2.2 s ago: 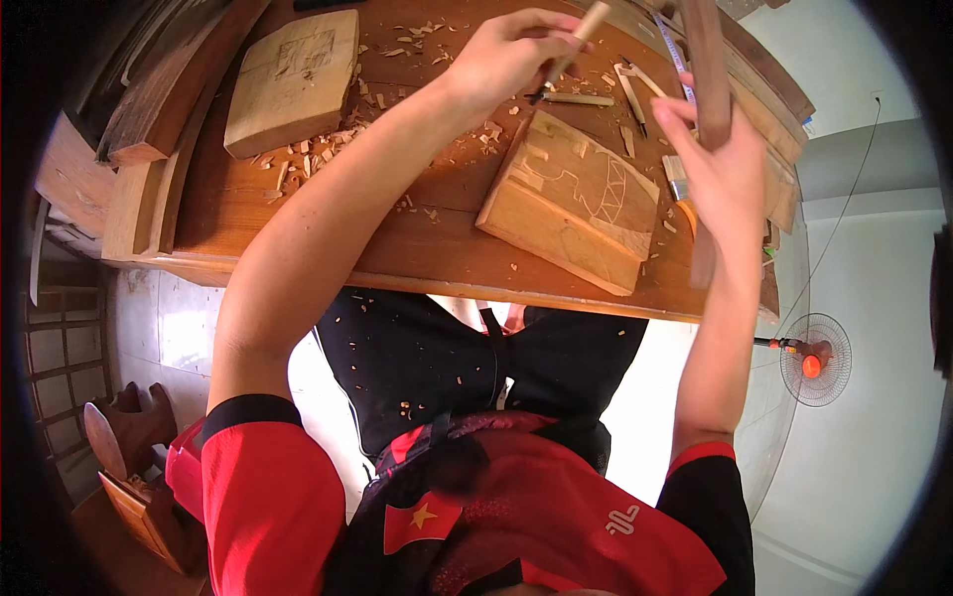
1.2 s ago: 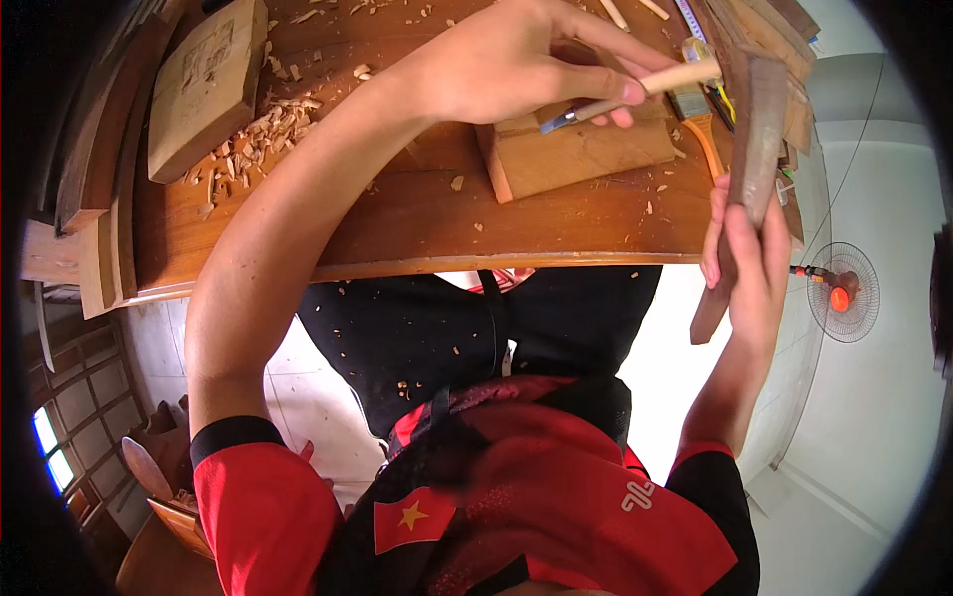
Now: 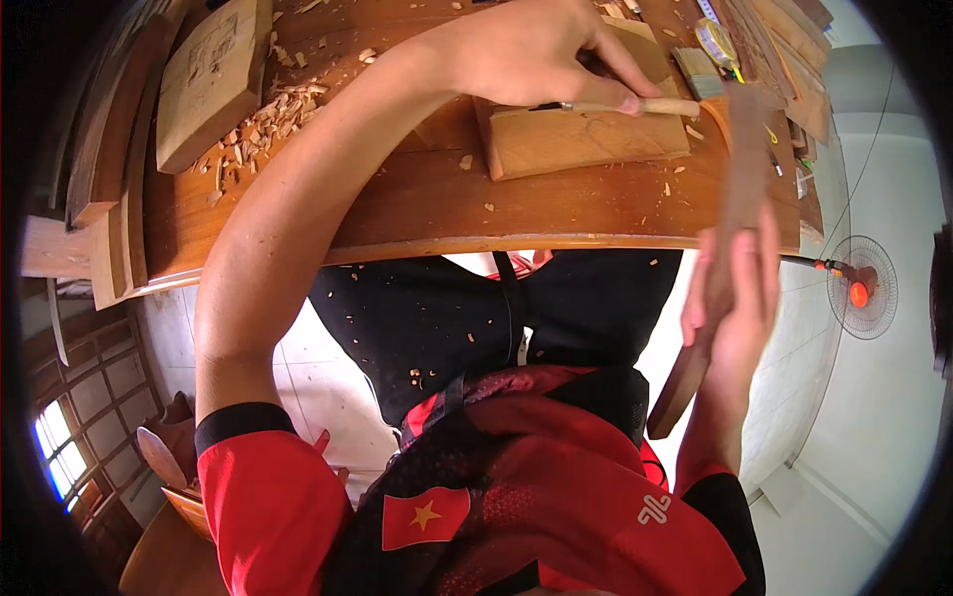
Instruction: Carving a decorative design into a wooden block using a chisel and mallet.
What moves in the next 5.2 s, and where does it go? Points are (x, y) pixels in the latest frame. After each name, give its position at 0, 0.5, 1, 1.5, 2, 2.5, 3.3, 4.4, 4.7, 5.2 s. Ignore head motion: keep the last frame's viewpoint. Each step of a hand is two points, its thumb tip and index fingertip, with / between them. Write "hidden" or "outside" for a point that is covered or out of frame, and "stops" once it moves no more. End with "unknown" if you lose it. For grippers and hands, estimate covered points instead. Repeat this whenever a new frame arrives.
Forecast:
wood-handled carving chisel: (616, 106) (613, 108) (605, 104) (617, 80) (620, 96) (635, 101) (630, 114) (592, 108) (582, 112) (580, 118)
long dark wooden mallet stick: (730, 261) (730, 267) (697, 255) (735, 253) (717, 253) (712, 258) (710, 267) (676, 271) (698, 277) (647, 277)
left hand: (635, 102)/(654, 87) (633, 115)/(644, 108) (615, 111)/(640, 95) (607, 91)/(631, 69) (614, 102)/(641, 91) (622, 109)/(654, 89) (626, 122)/(660, 109) (591, 124)/(614, 101) (575, 123)/(603, 104) (553, 113)/(575, 104)
right hand: (751, 234)/(753, 187) (750, 233)/(757, 195) (712, 232)/(716, 178) (759, 219)/(763, 171) (736, 217)/(742, 165) (729, 223)/(734, 172) (724, 236)/(730, 183) (714, 252)/(719, 204) (726, 253)/(733, 211) (675, 251)/(686, 194)

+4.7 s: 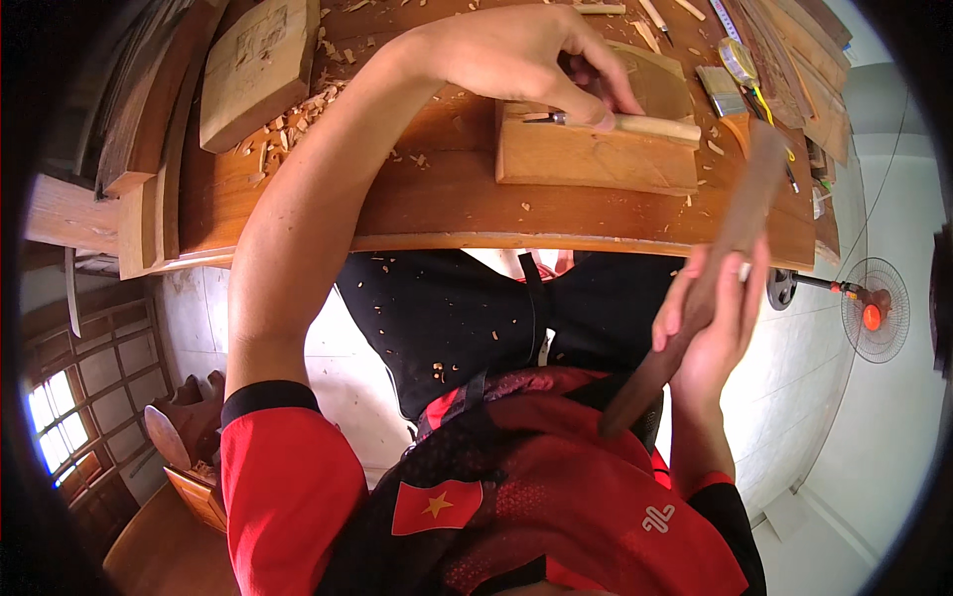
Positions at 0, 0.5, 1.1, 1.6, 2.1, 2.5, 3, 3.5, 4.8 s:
wood-handled carving chisel: (612, 122) (610, 127) (484, 6) (334, 149) (279, 171) (298, 147) (303, 140) (296, 147) (347, 177)
long dark wooden mallet stick: (715, 283) (667, 280) (734, 210) (605, 105) (568, 57) (569, 53) (571, 51) (577, 59) (573, 63)
wooden block with carved zigzag design: (597, 128) (597, 128) (597, 128) (447, 103) (393, 115) (398, 111) (401, 116) (403, 123) (410, 139)
left hand: (606, 132)/(632, 116) (586, 122)/(606, 115) (478, 6)/(473, 23) (393, 158)/(342, 164) (329, 154)/(294, 164) (318, 144)/(307, 138) (319, 137)/(312, 146) (337, 160)/(316, 162) (324, 203)/(313, 184)
right hand: (741, 259)/(749, 222) (694, 255)/(706, 204) (710, 178)/(736, 133) (537, 99)/(547, 24) (531, 19)/(474, 24) (531, 12)/(476, 18) (533, 10)/(479, 13) (538, 17)/(483, 22) (533, 19)/(476, 21)

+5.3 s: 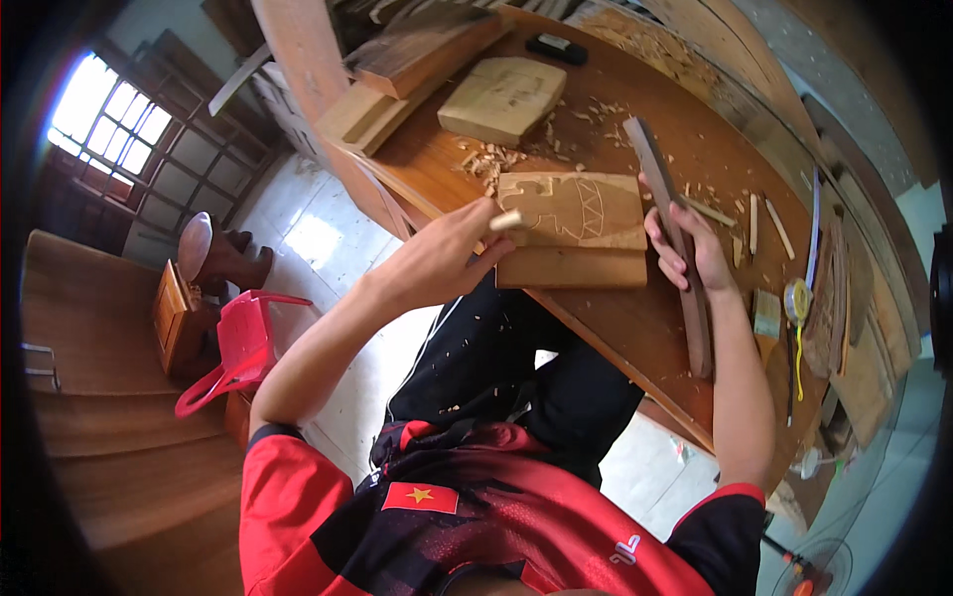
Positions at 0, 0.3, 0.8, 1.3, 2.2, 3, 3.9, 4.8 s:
wood-handled carving chisel: (494, 226) (487, 178) (595, 210) (606, 228) (627, 231) (618, 225) (620, 219) (607, 221)
long dark wooden mallet stick: (682, 244) (682, 243) (689, 245) (700, 266) (717, 239) (699, 235) (726, 261) (748, 276)
wooden block with carved zigzag design: (572, 228) (574, 232) (567, 247) (567, 247) (572, 237) (579, 265) stops
left hand: (503, 244)/(494, 234) (477, 182)/(493, 202) (607, 223)/(627, 217) (617, 240)/(634, 235) (531, 309)/(516, 243) (612, 239)/(629, 224) (610, 232)/(612, 225) (601, 231)/(613, 221)
right hand: (675, 204)/(642, 186) (683, 205)/(647, 185) (689, 207)/(655, 197) (697, 232)/(680, 210) (687, 214)/(684, 211) (668, 190)/(665, 189) (723, 208)/(708, 187) (731, 211)/(732, 185)

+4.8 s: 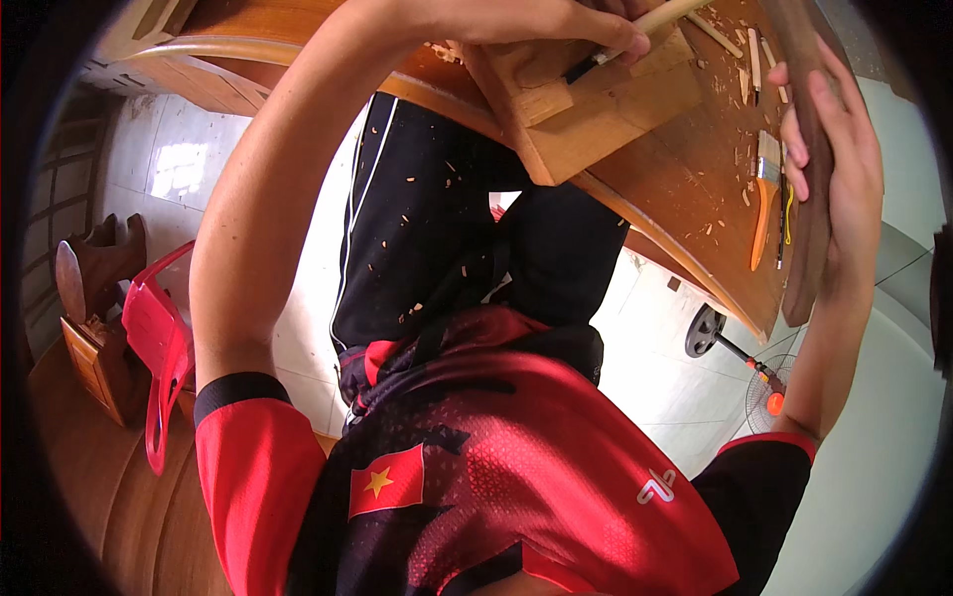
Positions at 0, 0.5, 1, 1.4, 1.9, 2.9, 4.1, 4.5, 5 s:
wood-handled carving chisel: (637, 30) (634, 46) (641, 52) (638, 57) (626, 57) (666, 54) (637, 85) (657, 90) (637, 95)
long dark wooden mallet stick: (815, 149) (789, 154) (811, 162) (800, 173) (767, 176) (760, 197) (743, 218) (799, 258) (775, 272)
left hand: (638, 46)/(638, 30) (636, 54)/(639, 36) (640, 61)/(643, 41) (635, 66)/(632, 50) (629, 67)/(628, 48) (662, 77)/(635, 66) (641, 96)/(637, 72) (631, 95)/(628, 74) (630, 101)/(628, 77)
right hand: (816, 75)/(790, 33) (782, 104)/(753, 71) (819, 110)/(793, 69) (813, 140)/(796, 92) (786, 150)/(771, 106) (773, 199)/(770, 144) (775, 207)/(761, 160) (801, 218)/(798, 165) (777, 227)/(772, 175)

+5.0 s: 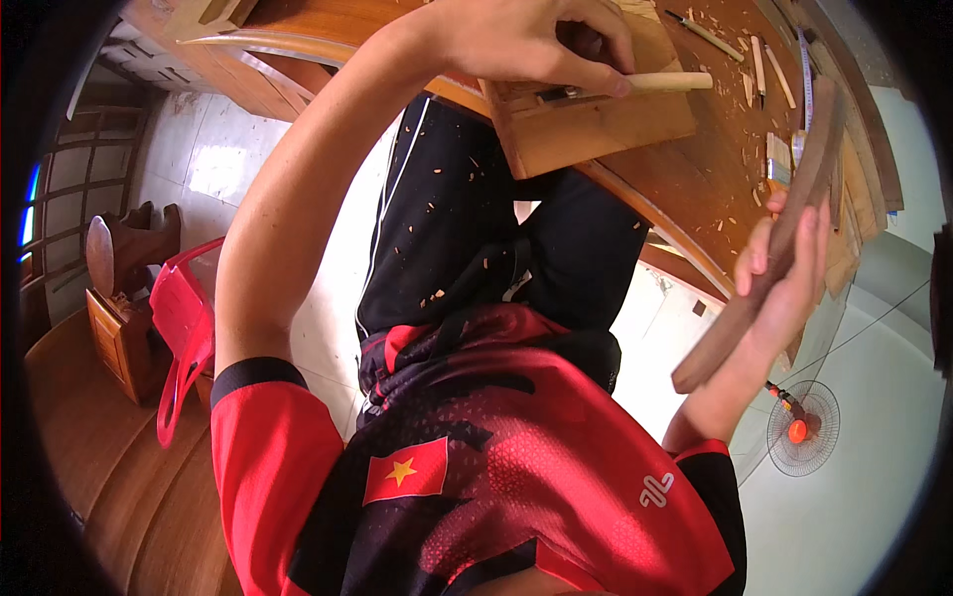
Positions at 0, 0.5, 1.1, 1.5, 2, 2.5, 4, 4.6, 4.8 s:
wood-handled carving chisel: (625, 85) (621, 85) (505, 54) (492, 69) outside (387, 9) (661, 52) (677, 78) (679, 77)
long dark wooden mallet stick: (779, 250) (772, 248) (737, 187) (723, 178) (724, 192) (722, 194) (726, 193) (753, 190) (762, 209)
wooden block with carved zigzag design: (587, 101) (587, 101) (583, 79) (580, 79) (635, 105) stops
left hand: (618, 88)/(618, 71) (607, 80)/(599, 68) (542, 112)/(473, 102) (494, 89)/(457, 95) (454, 30)/(397, 27) (441, 51)/(403, 72) (647, 78)/(653, 35) (655, 108)/(654, 69) (656, 107)/(650, 75)
right hand: (774, 203)/(767, 159) (790, 207)/(778, 166) (750, 169)/(754, 121) (734, 157)/(737, 109) (735, 166)/(736, 127) (731, 170)/(739, 130) (739, 174)/(744, 134) (783, 190)/(775, 135) (795, 221)/(794, 163)

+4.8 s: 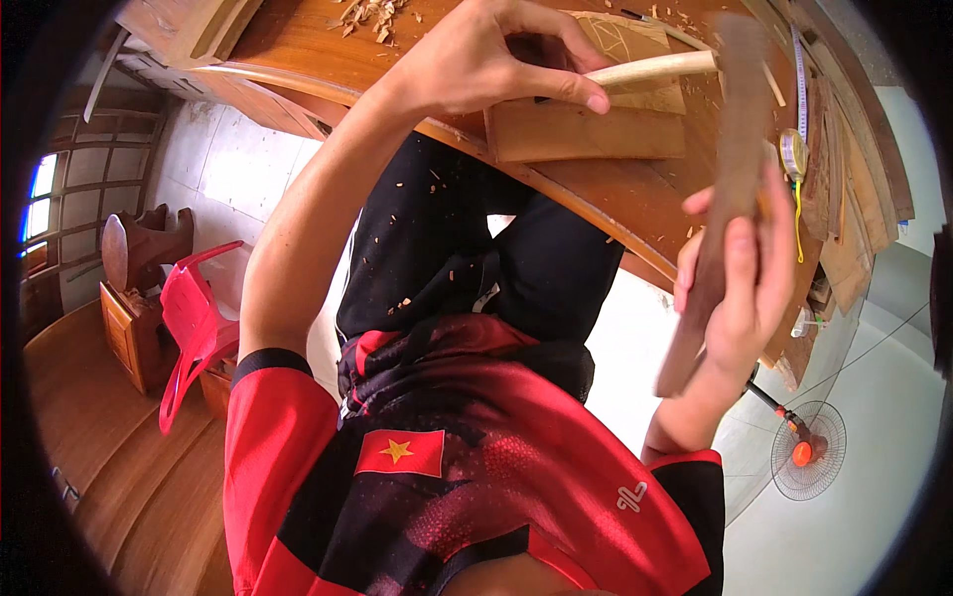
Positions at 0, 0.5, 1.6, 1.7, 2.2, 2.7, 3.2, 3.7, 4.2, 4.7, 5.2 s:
wood-handled carving chisel: (619, 73) (622, 77) (614, 91) (603, 90) (597, 95) (598, 98) (588, 96) (587, 94) (581, 94) stops
long dark wooden mallet stick: (727, 212) (708, 239) (757, 292) (682, 255) (679, 258) (671, 258) (652, 269) (651, 277) (663, 270) (690, 284) (680, 275)
left hand: (593, 107)/(591, 75) (603, 111)/(598, 75) (584, 113)/(576, 85) (580, 115)/(570, 83) (574, 116)/(566, 84) (577, 116)/(569, 88) (571, 112)/(568, 84) (567, 111)/(562, 84) (565, 112)/(555, 81) (561, 114)/(552, 82) (556, 111)/(547, 77)
right hand: (764, 223)/(766, 157) (759, 237)/(763, 184) (773, 243)/(781, 199) (755, 239)/(763, 193) (729, 244)/(743, 196) (745, 251)/(748, 210) (704, 241)/(722, 191) (703, 242)/(708, 196) (709, 239)/(717, 189) (726, 244)/(730, 193) (689, 223)/(703, 179)

